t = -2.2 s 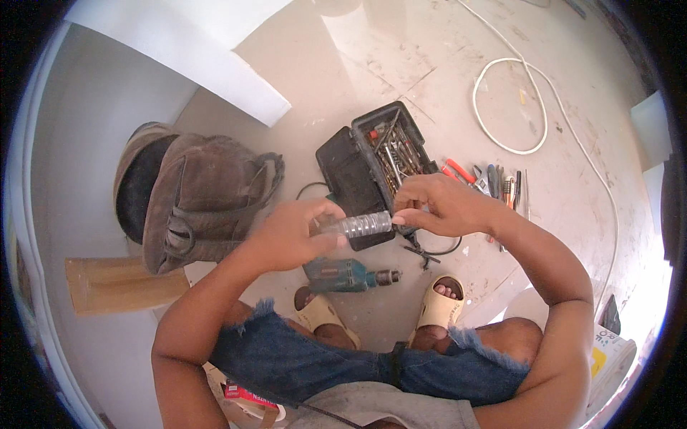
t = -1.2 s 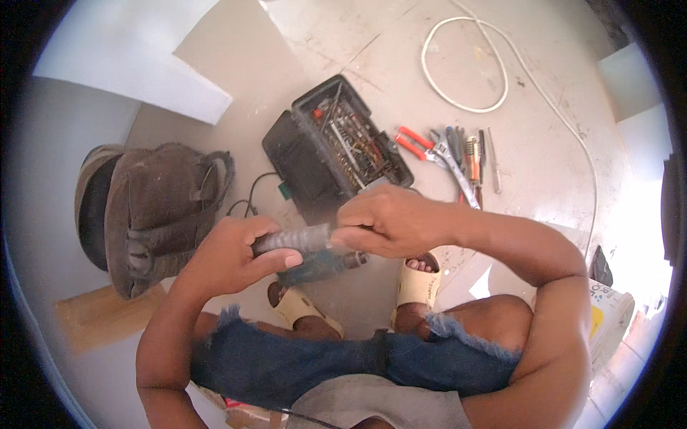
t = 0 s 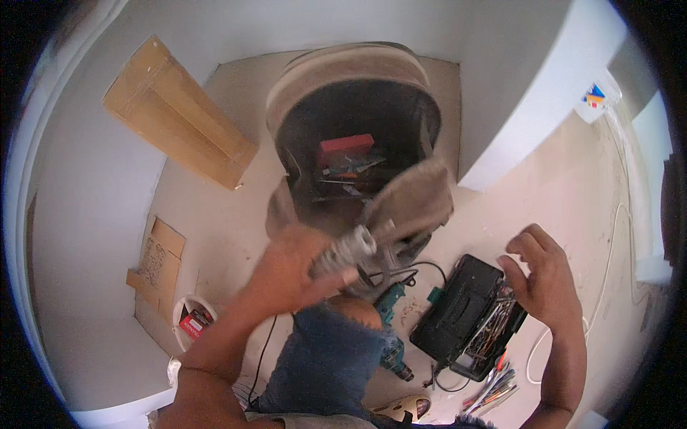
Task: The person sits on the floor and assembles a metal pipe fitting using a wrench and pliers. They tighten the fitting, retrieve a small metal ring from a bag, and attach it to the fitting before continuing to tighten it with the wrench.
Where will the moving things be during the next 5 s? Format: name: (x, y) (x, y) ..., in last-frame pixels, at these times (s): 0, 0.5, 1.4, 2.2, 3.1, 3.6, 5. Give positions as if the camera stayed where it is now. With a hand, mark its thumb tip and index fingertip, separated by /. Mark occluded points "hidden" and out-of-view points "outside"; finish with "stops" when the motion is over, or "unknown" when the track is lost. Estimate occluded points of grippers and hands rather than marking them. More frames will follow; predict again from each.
cylindrical metal hole saw with shank: (341, 253) (374, 284) (375, 286) (364, 284) (358, 277) (353, 286) (289, 201)
brown backpack: (356, 156) (376, 175) (363, 165) (355, 164) (346, 164) (341, 150) (381, 144)
dark drill bit: (507, 312) (415, 276) (419, 280) (407, 284) (399, 278) (394, 291) hidden
left hand: (347, 276)/(326, 247) (367, 301)/(352, 264) (363, 302)/(353, 263) (360, 296)/(348, 263) (352, 285)/(347, 257) (345, 293)/(343, 263) (320, 217)/(302, 186)
right hand: (506, 262)/(513, 254) (418, 227)/(415, 223) (397, 207)/(388, 194) (340, 178)/(331, 160) (373, 203)/(370, 191) (349, 183)/(346, 168) (306, 180)/(310, 146)

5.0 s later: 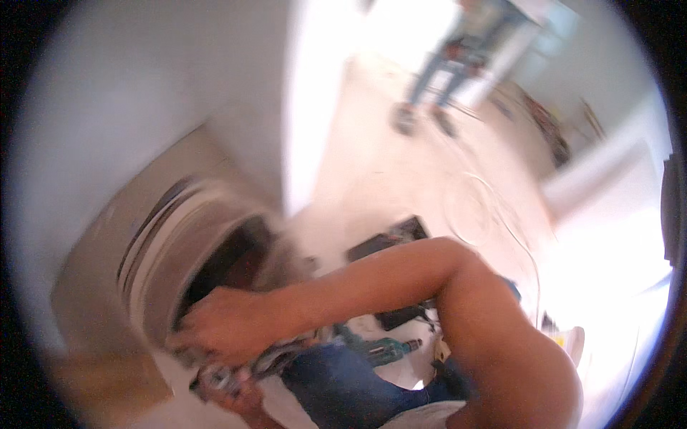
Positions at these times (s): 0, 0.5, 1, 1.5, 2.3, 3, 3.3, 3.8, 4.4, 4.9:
cylindrical metal hole saw with shank: (218, 379) hidden hidden hidden (458, 263) (461, 279) (458, 290) (460, 335) (420, 376) (311, 315)
long pincers with orange and black handles: (185, 349) (451, 250) hidden hidden (506, 267) (505, 272) (504, 284) (514, 315) (511, 329) (521, 268)
dark drill bit: hidden hidden hidden hidden (484, 259) (498, 273) (516, 283) (522, 308) (527, 340) (514, 230)
left hand: (244, 364)/(209, 361) (386, 276)/(363, 243) (456, 272)/(436, 244) (464, 271)/(437, 249) (462, 280)/(453, 252) (454, 292)/(462, 261) (448, 304)/(457, 279) (448, 347)/(455, 326) (399, 369)/(400, 365) (335, 317)/(313, 324)
right hand: (214, 364)/(185, 341) (422, 239)/(407, 260) (395, 336)/(377, 341) (356, 317)/(347, 317) (501, 298)/(506, 259) (508, 289)/(512, 250) (511, 292)/(514, 260) (527, 311)/(534, 287) (547, 310)/(549, 288) (522, 297)/(529, 280)

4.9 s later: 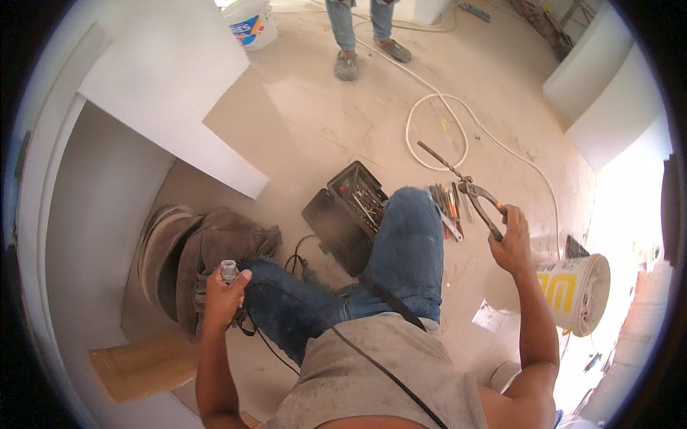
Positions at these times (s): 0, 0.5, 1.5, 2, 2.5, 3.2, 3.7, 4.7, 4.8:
cylindrical metal hole saw with shank: (229, 272) (256, 235) (332, 224) (302, 248) (326, 230) (330, 253) (334, 247) (322, 253) (321, 252)
long pincers with orange and black handles: (480, 201) (465, 284) (448, 262) stops
dark drill bit: (438, 158) (434, 189) (426, 235) stops
shiny silver twist drill bit: hidden hidden hidden hidden (351, 201) (342, 249) (341, 225) (328, 218) (328, 217)
left hand: (245, 272)/(235, 278) (277, 232)/(268, 239) (328, 206)/(340, 210) (287, 230)/(306, 228) (333, 239)/(329, 225) (333, 262)/(332, 239) (344, 260)/(341, 239) (315, 243)/(333, 230) (312, 242)/(333, 229)
right hand: (495, 235)/(502, 213) (460, 295)/(467, 287) (442, 225)/(440, 221) (372, 226)/(369, 223) (353, 200)/(351, 201) (352, 249)/(344, 245) (353, 223)/(339, 216) (341, 203)/(335, 207) (339, 208)/(334, 211)

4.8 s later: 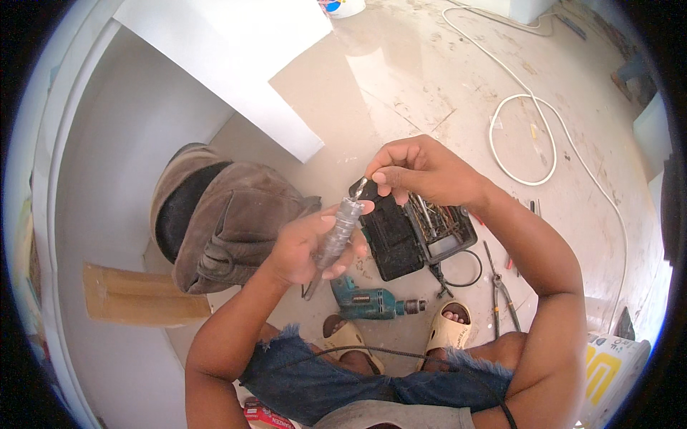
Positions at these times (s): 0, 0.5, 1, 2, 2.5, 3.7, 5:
cylindrical metal hole saw with shank: (338, 233) (340, 235) (343, 237) (339, 238) (337, 238) (325, 230) (333, 231)
shiny silver twist drill bit: (361, 188) (365, 192) (366, 197) (362, 199) (356, 193) (339, 177) (341, 178)
left hand: (328, 214)/(366, 208) (332, 209)/(370, 212) (336, 212)/(369, 227) (329, 213)/(361, 222) (330, 215)/(354, 199) (317, 204)/(342, 185) (325, 210)/(339, 184)
right hand: (378, 176)/(372, 181) (374, 185)/(371, 190) (375, 186)/(373, 193) (375, 188)/(372, 194) (376, 172)/(376, 180) (435, 176)/(438, 176) (452, 203)/(453, 205)

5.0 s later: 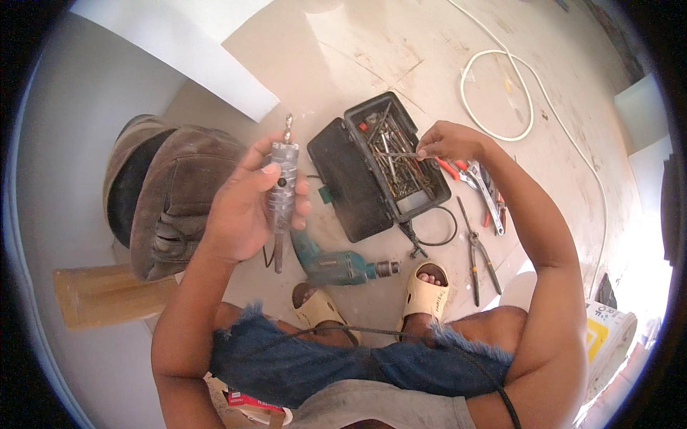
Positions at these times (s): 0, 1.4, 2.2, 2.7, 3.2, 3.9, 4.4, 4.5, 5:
cylindrical metal hole saw with shank: (281, 191) (295, 178) (283, 198) (277, 191) (276, 189) (267, 193) (275, 194) stops
dark drill bit: (464, 213) (464, 213) (464, 213) (464, 213) (464, 213) (462, 211) (468, 197) (470, 177) (466, 170)
shiny silver twist drill bit: (288, 128) (293, 148) (278, 144) (271, 135) (270, 134) (261, 131) (269, 132) stops
left hand: (269, 167)/(286, 136) (309, 192)/(289, 131) (300, 182)/(277, 130) (291, 177)/(267, 126) (288, 173)/(268, 124) (277, 172)/(256, 121) (286, 170)/(263, 121) stops
right hand: (421, 155)/(422, 157) (427, 178)/(428, 176) (411, 130)/(410, 132) (383, 129)/(382, 129) (403, 183)/(411, 183) (462, 219)/(474, 217) (467, 194)/(475, 201) (469, 177)/(475, 184) (465, 170)/(469, 174)

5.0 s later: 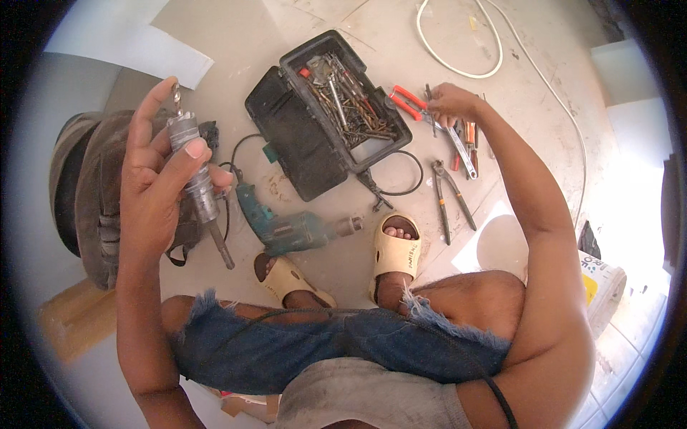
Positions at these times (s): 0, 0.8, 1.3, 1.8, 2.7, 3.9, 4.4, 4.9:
cylindrical metal hole saw with shank: (194, 172) (220, 162) (235, 137) (244, 146) (211, 155) (218, 146) (213, 151) (212, 152)
dark drill bit: (430, 109) (424, 140) stops
shiny silver twist drill bit: (177, 98) (208, 95) (240, 115) (249, 130) (209, 95) (190, 95) (184, 98) (186, 100)
left hand: (200, 138)/(174, 84) (221, 134)/(205, 83) (241, 150)/(247, 122) (253, 155)/(261, 131) (222, 133)/(223, 98) (215, 113)/(200, 88) (209, 116)/(186, 85) (206, 119)/(182, 89)
right hand: (430, 110)/(434, 115) (310, 135)/(311, 132) (233, 100)/(251, 108) (247, 119)/(274, 123) (251, 81)/(273, 79) (247, 165)/(233, 140) (241, 163)/(233, 148) (237, 178)/(235, 165)

